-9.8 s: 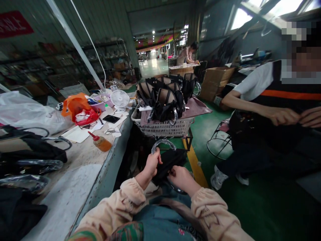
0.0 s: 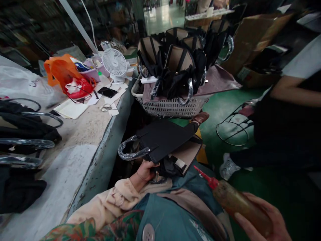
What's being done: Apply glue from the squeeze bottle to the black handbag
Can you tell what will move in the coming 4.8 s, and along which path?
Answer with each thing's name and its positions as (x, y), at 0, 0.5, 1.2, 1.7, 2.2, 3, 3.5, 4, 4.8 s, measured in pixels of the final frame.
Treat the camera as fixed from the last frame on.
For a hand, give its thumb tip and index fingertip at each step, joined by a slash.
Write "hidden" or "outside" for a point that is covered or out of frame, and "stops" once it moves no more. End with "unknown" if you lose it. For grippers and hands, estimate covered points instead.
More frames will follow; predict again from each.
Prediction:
glue squeeze bottle with red nozzle: (239, 204) (230, 206) (218, 209) (217, 208) (217, 208) (218, 209) (216, 208) (214, 206) (215, 203)
left hand: (159, 164)/(157, 150) (156, 171)/(157, 158) (156, 171)/(156, 158) (155, 171)/(156, 158) (156, 170)/(156, 158) (156, 170)/(157, 158) stops

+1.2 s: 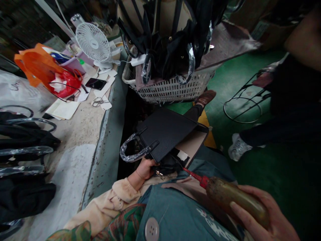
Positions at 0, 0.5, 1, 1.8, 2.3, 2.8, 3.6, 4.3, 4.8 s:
glue squeeze bottle with red nozzle: (233, 199) (231, 198) (232, 198) (232, 198) (230, 199) (228, 198) (229, 196) (238, 168) (242, 155)
right hand: (234, 201)/(238, 190) (233, 197)/(237, 188) (232, 199)/(237, 189) (233, 200)/(237, 188) (231, 207)/(236, 191) (231, 206)/(234, 192) (232, 204)/(236, 189) (234, 173)/(244, 163) (236, 159)/(248, 150)

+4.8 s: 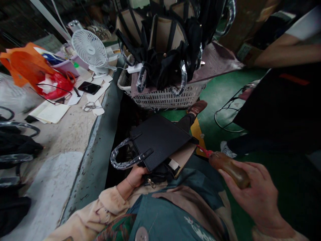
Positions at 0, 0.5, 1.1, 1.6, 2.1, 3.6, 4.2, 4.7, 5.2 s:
black handbag with plastic-wrapped handles: (160, 143) (160, 144) (160, 144) (159, 145) (154, 148) (161, 143) (162, 142) (162, 141) (156, 140)
glue squeeze bottle with red nozzle: (228, 168) (220, 193) (227, 174) (225, 174) (208, 197) (224, 198) stops
left hand: (154, 170)/(153, 156) (154, 170)/(153, 156) (155, 170)/(154, 157) (154, 169)/(154, 157) (153, 164)/(153, 155) (156, 167)/(154, 154) (156, 165)/(154, 152) (156, 163)/(154, 148) (151, 156)/(149, 142)
right hand: (223, 172)/(233, 163) (218, 199)/(223, 187) (222, 176)/(232, 168) (224, 177)/(232, 169) (215, 202)/(216, 190) (227, 200)/(230, 191) stops

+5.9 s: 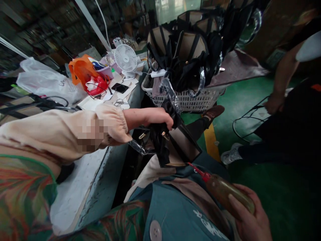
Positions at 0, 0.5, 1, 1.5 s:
black handbag with plastic-wrapped handles: (172, 139) (188, 138) (184, 138) (185, 138)
glue squeeze bottle with red nozzle: (228, 194) (231, 200) (217, 191) (216, 188)
left hand: (172, 130)/(172, 128) (200, 131)/(198, 130) (193, 131)/(191, 130) (195, 131)/(195, 130)
right hand: (230, 194)/(234, 187) (236, 199)/(240, 197) (216, 190)/(222, 186) (214, 192)/(223, 185)

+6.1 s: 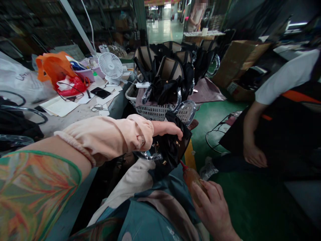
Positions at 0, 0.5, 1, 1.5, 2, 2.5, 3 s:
glue squeeze bottle with red nozzle: (194, 183) (199, 183) (198, 182) (204, 174) (209, 169) (204, 174) (210, 166)
right hand: (197, 193)/(193, 186) (201, 190)/(198, 183) (200, 189)/(198, 183) (203, 181)/(205, 176) (207, 175)/(209, 170) (204, 181)/(204, 176) (207, 172)/(211, 167)

